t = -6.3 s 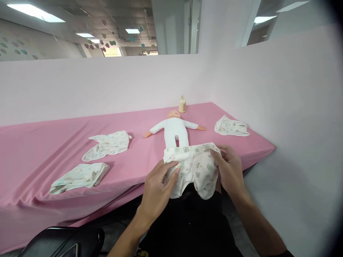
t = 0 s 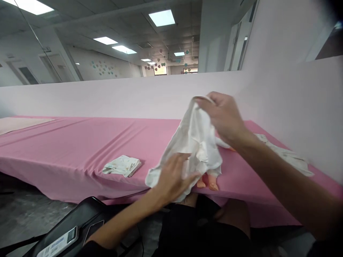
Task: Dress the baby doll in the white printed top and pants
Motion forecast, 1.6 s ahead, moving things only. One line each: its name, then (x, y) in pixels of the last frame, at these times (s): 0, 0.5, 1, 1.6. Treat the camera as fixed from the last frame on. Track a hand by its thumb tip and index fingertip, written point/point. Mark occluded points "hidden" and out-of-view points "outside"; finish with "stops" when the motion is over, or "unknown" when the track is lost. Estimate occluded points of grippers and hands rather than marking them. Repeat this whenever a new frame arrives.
white printed long-sleeved baby top: (192, 146) (176, 170) (165, 182) (174, 167)
left hand: (191, 164)/(186, 152) (167, 135)/(175, 133) unknown
right hand: (197, 99)/(201, 109) (185, 172)/(188, 155) (203, 174)/(195, 173) (203, 154)/(216, 160)

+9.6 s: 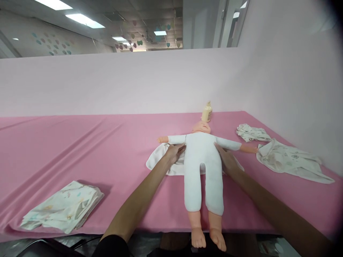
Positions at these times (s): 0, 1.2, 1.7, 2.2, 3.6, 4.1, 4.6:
white printed long-sleeved baby top: (180, 163) (171, 162) (172, 161) (176, 159) (183, 163) (188, 145) (209, 155)
baby doll with white cloth body: (202, 156) (205, 155) (205, 156) (204, 158) (211, 156) (202, 153) (200, 150)
left hand: (185, 143)/(184, 142) (165, 142)/(162, 147) (177, 130)/(176, 136) (190, 143)/(186, 142) (212, 140)/(207, 143) (224, 149)/(227, 144) (225, 140)/(226, 136)
right hand: (215, 144)/(213, 147) (172, 149)/(170, 144) unknown

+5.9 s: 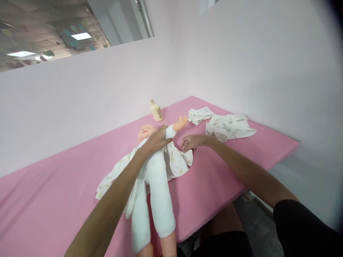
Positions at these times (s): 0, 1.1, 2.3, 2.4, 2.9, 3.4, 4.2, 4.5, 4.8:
white printed long-sleeved baby top: (171, 158) (176, 156) (178, 156) (178, 156) (178, 156) (178, 154) (138, 175) (147, 166) (153, 164)
left hand: (171, 139)/(170, 133) (171, 141)/(170, 135) (185, 139)/(183, 137) (185, 139)/(183, 137) (181, 138)/(179, 136) (176, 139)/(176, 139) (135, 177)/(136, 176) (138, 169)/(136, 169) (135, 149)/(130, 157)
right hand: (184, 152)/(186, 148) (198, 121)/(196, 120) (190, 129)/(193, 130) (189, 129)/(193, 131) (189, 131)/(187, 131) (179, 136)/(174, 133) (170, 147)/(170, 150) (155, 154)/(160, 151) (156, 142)/(156, 143)

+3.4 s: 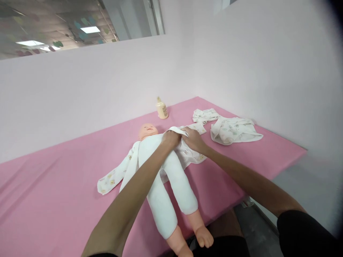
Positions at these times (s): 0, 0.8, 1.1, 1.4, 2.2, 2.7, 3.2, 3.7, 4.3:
white printed long-sleeved baby top: (181, 153) (139, 172) (148, 164) (154, 163) (151, 163) (153, 161) (158, 158) stops
left hand: (180, 138)/(180, 138) (138, 173)/(139, 172) (142, 165)/(139, 165) (139, 145)/(134, 152) (143, 139)/(139, 145) (132, 144)/(132, 149) (144, 138)/(146, 139) (146, 136)/(144, 144) (144, 136)/(144, 144)
right hand: (184, 135)/(179, 132) (175, 145)/(175, 148) (159, 151)/(164, 148) (160, 140)/(161, 141) (149, 135)/(150, 138) (158, 131)/(156, 135) (166, 129)/(164, 134) (163, 130)/(162, 134) (162, 130)/(162, 131)

